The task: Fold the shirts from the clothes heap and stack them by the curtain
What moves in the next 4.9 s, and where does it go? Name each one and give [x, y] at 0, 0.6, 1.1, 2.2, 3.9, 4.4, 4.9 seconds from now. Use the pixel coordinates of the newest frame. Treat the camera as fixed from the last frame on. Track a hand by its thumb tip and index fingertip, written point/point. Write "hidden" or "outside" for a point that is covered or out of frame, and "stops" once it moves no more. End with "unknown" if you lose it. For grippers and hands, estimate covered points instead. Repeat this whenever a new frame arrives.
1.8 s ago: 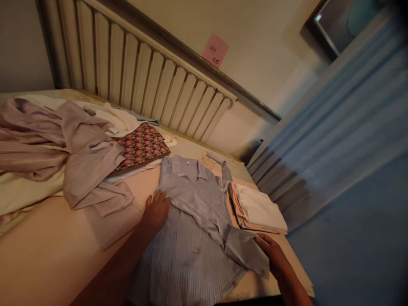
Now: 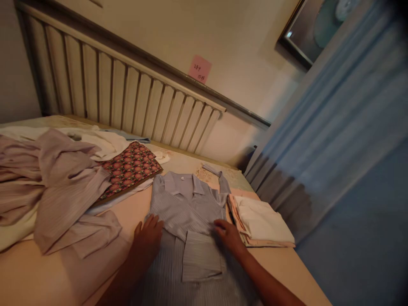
light blue striped collared shirt: [190, 240] [188, 219] [189, 217] [189, 230] [188, 232] [188, 224] [187, 222]
left hand: [157, 231]/[163, 224] [145, 240]/[159, 227] [148, 238]/[161, 225] [154, 232]/[163, 223] [176, 236]/[178, 249] [174, 258]/[178, 252] [172, 262]/[178, 254]
right hand: [217, 228]/[213, 222] [229, 185]/[231, 186] [227, 177]/[227, 179] [227, 225]/[223, 225] [179, 292]/[176, 288] [216, 191]/[214, 193] [213, 189]/[210, 189]

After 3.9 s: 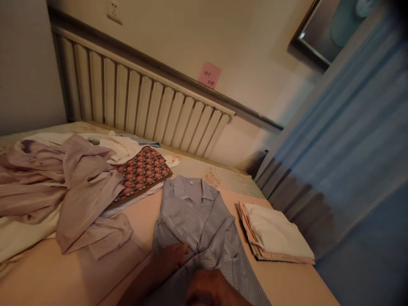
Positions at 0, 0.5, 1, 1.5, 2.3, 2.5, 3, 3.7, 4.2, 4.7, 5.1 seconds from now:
light blue striped collared shirt: [198, 240] [197, 230] [196, 228] [196, 229] [198, 236] [199, 237] [200, 243] [197, 244] [198, 248] [198, 244] [197, 240]
left hand: [186, 243]/[187, 256] [183, 266]/[187, 260] [181, 270]/[187, 262] [181, 274]/[188, 268] [184, 265]/[188, 263] [184, 266]/[189, 264] [184, 267]/[189, 265] [185, 270]/[189, 270] [178, 272]/[184, 270] unknown
right hand: outside/[187, 301] [226, 197]/[224, 199] [222, 194]/[218, 194] [223, 191]/[222, 192] [236, 219]/[231, 218] [237, 218]/[234, 217] [238, 222]/[234, 221] [214, 218]/[208, 217] [220, 210]/[215, 210] [221, 228]/[216, 221] [224, 222]/[221, 217]

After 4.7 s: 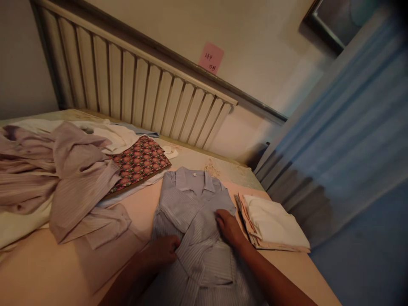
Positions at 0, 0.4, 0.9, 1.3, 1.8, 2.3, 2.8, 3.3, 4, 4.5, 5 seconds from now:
light blue striped collared shirt: [196, 234] [195, 230] [197, 222] [197, 222] [196, 221] [195, 221] [195, 224] [199, 241] [205, 257] [214, 261] [202, 252]
right hand: [220, 218]/[215, 212] [223, 213]/[220, 208] [229, 189]/[228, 190] [228, 190]/[225, 188] [221, 197]/[214, 194] [221, 197]/[216, 196] [228, 196]/[223, 188] [246, 223]/[241, 216] [275, 280]/[269, 275] [276, 281]/[271, 277] [276, 282]/[271, 278]

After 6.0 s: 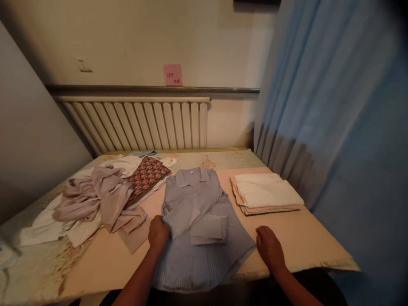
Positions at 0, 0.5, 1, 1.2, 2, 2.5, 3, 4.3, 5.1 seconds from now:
left hand: [166, 221]/[166, 217] [188, 223]/[186, 212] [182, 230]/[180, 219] stops
right hand: [260, 234]/[256, 233] [259, 234]/[255, 233] [260, 235]/[256, 233] [261, 230]/[257, 228] [224, 219]/[223, 222] [229, 216]/[225, 214] [217, 233]/[214, 222] [249, 233]/[248, 228] [249, 234]/[247, 229]

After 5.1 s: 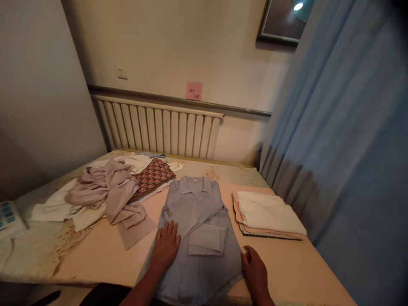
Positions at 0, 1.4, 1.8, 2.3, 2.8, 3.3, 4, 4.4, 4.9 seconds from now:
left hand: [178, 236]/[178, 224] [178, 237]/[179, 232] [191, 241]/[187, 242] [190, 241]/[186, 240] [192, 238]/[190, 238] [184, 238]/[184, 241] [177, 243]/[177, 246] stops
right hand: [245, 254]/[244, 249] [242, 258]/[240, 261] [243, 263]/[241, 262] stops

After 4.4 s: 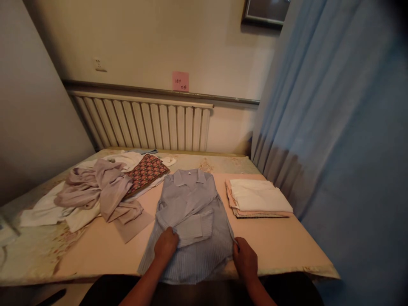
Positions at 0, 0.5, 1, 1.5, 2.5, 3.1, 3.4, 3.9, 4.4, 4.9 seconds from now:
left hand: [174, 233]/[173, 236] [174, 234]/[173, 237] [187, 239]/[189, 228] [193, 243]/[195, 230] [186, 215]/[186, 215] [183, 208]/[185, 208] [189, 216]/[191, 217] [186, 221]/[190, 219] [194, 233]/[198, 233] [171, 218]/[173, 214]

